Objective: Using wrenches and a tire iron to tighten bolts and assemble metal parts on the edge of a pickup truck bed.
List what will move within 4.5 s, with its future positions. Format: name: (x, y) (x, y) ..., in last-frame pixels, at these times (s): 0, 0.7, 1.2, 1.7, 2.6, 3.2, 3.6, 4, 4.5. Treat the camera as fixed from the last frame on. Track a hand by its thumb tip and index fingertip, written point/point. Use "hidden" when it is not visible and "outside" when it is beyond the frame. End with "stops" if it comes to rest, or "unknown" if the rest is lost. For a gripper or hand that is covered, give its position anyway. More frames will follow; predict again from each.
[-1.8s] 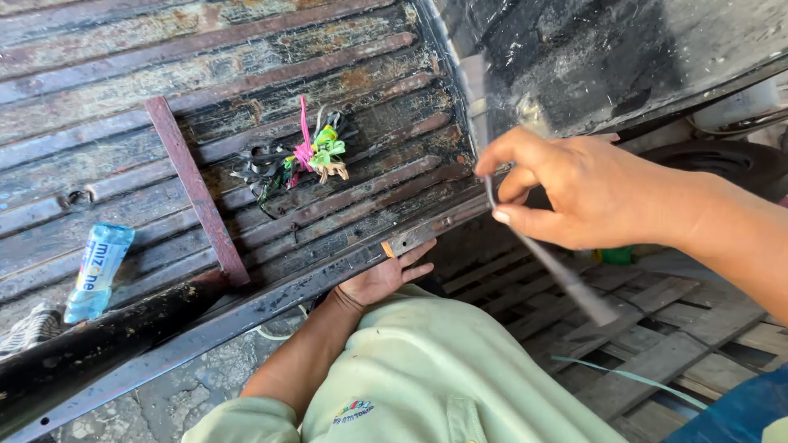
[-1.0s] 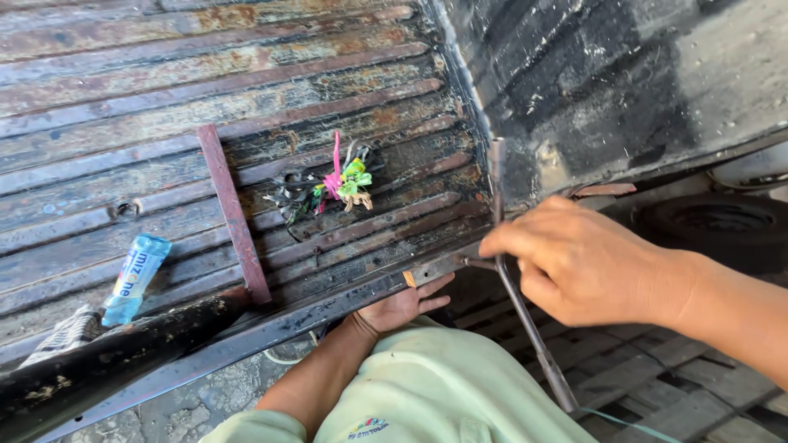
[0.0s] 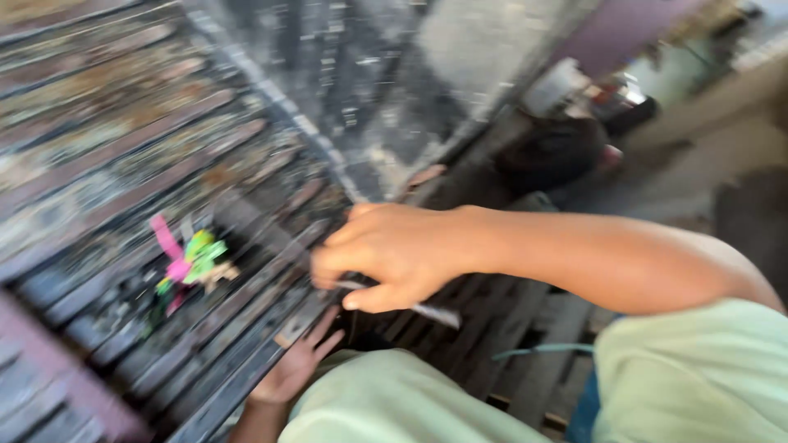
Y-shaped metal socket wrench: (335, 281) (322, 272) (314, 266) (329, 267) (354, 268) (350, 277) (359, 269) (338, 292) (350, 269)
left hand: (262, 339)/(305, 294) (269, 311)/(303, 291) (256, 316)/(297, 289) (246, 343)/(293, 294) (254, 326)/(299, 290) stops
right hand: (356, 306)/(323, 284) (348, 291)/(321, 281) (352, 291)/(314, 295) (381, 299)/(305, 294) (355, 275)/(350, 179) (369, 281)/(334, 272) (365, 299)/(356, 262) (365, 298)/(333, 289) (372, 287)/(317, 236)

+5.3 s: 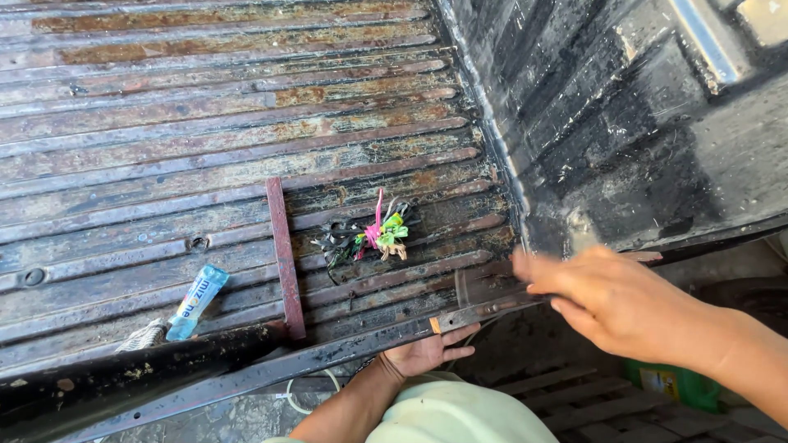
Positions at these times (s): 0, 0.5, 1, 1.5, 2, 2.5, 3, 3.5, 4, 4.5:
Y-shaped metal socket wrench: (523, 290) (532, 300) (530, 309) (525, 298) (521, 317) (526, 313) (528, 309) (518, 298) (532, 301) (526, 300)
right hand: (557, 310)/(525, 272) (548, 325)/(523, 262) (539, 360)/(531, 308) (544, 313)/(512, 295) (541, 333)/(514, 311) (553, 344)/(524, 269) (539, 345)/(522, 307) (540, 318)/(515, 299) (547, 325)/(533, 319) (533, 316)/(508, 286)

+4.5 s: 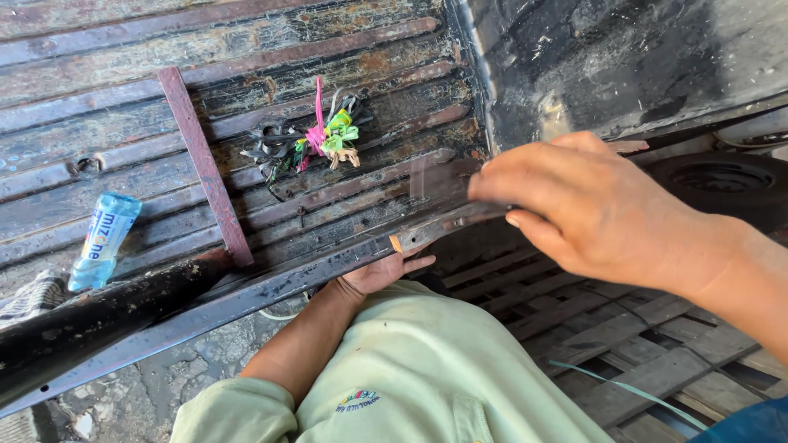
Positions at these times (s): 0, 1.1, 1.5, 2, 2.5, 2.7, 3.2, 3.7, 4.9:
Y-shaped metal socket wrench: (502, 207) (480, 181) (509, 197) (492, 188) (486, 179) (487, 188) (508, 197) (513, 205) (521, 210)
left hand: (362, 221)/(413, 209) (368, 223)/(411, 211) (368, 223)/(414, 211) (366, 217)/(411, 208) (368, 218)/(413, 206) (369, 220)/(415, 208) (371, 220)/(417, 207) (373, 216)/(419, 206) (380, 221)/(424, 211)
right hand: (510, 224)/(481, 191) (438, 218)/(449, 200) (448, 215)/(456, 199) (449, 211)/(451, 194) (448, 212)/(453, 196) (458, 216)/(455, 200) (451, 220)/(455, 201) (459, 222)/(459, 208) (464, 224)/(473, 207)

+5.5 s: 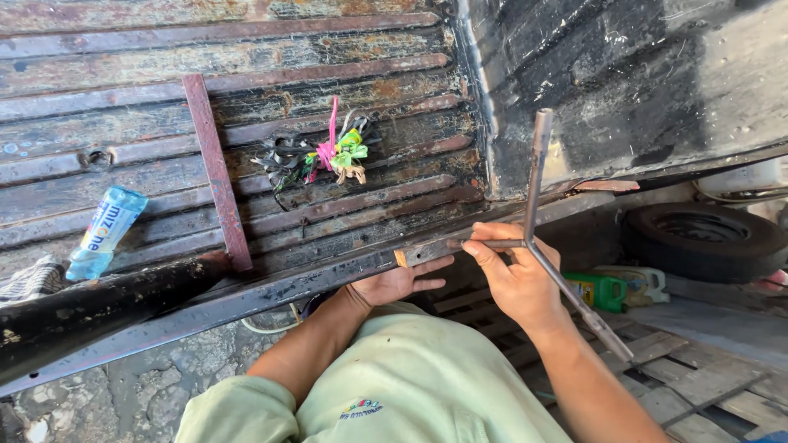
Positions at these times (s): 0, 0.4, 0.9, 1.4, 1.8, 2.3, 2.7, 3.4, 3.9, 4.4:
Y-shaped metal socket wrench: (528, 241) (529, 237) (529, 239) (551, 231) (573, 216) (475, 236) (460, 232) (449, 232) (454, 228) (462, 230)
left hand: (384, 232)/(436, 230) (385, 232)/(434, 231) (372, 221)/(426, 225) (374, 224)/(424, 226) (369, 226)/(422, 224) (372, 227)/(427, 229) (371, 223)/(423, 225) stops
right hand: (470, 246)/(480, 230) (474, 245)/(482, 219) (473, 243)/(477, 229) (493, 240)/(495, 224) (537, 241)/(531, 238) (451, 240)/(468, 235) (450, 244)/(461, 233) stops

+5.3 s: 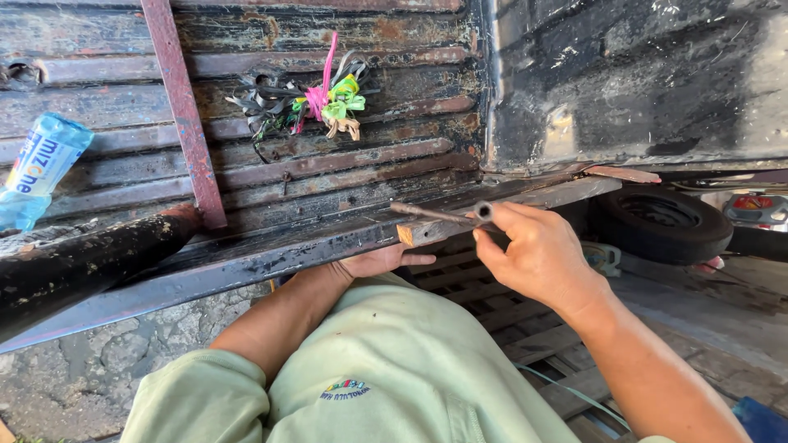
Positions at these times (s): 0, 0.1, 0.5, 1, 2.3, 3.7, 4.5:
left hand: (367, 192)/(428, 199) (374, 192)/(431, 201) (373, 197)/(427, 203) (384, 199)/(432, 205) (377, 194)/(432, 199) stops

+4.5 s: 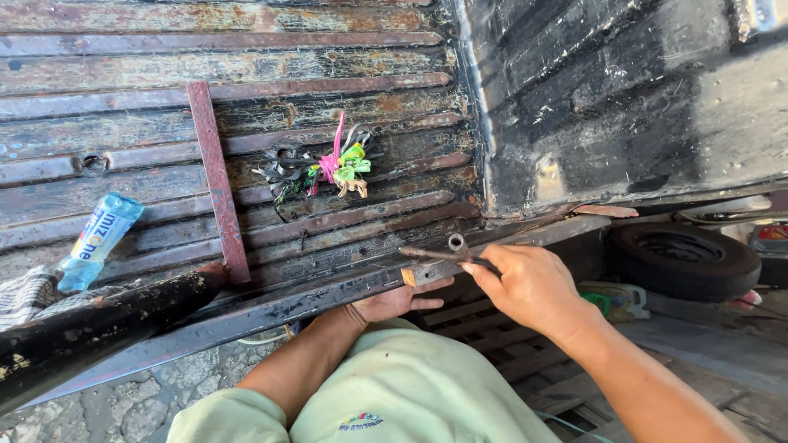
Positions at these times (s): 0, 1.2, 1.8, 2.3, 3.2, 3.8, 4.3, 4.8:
right hand: (470, 269)/(484, 266) (466, 265)/(493, 268) (472, 265)/(492, 269) (471, 267)/(491, 266) (472, 275)/(477, 262) (469, 272)/(472, 251) stops

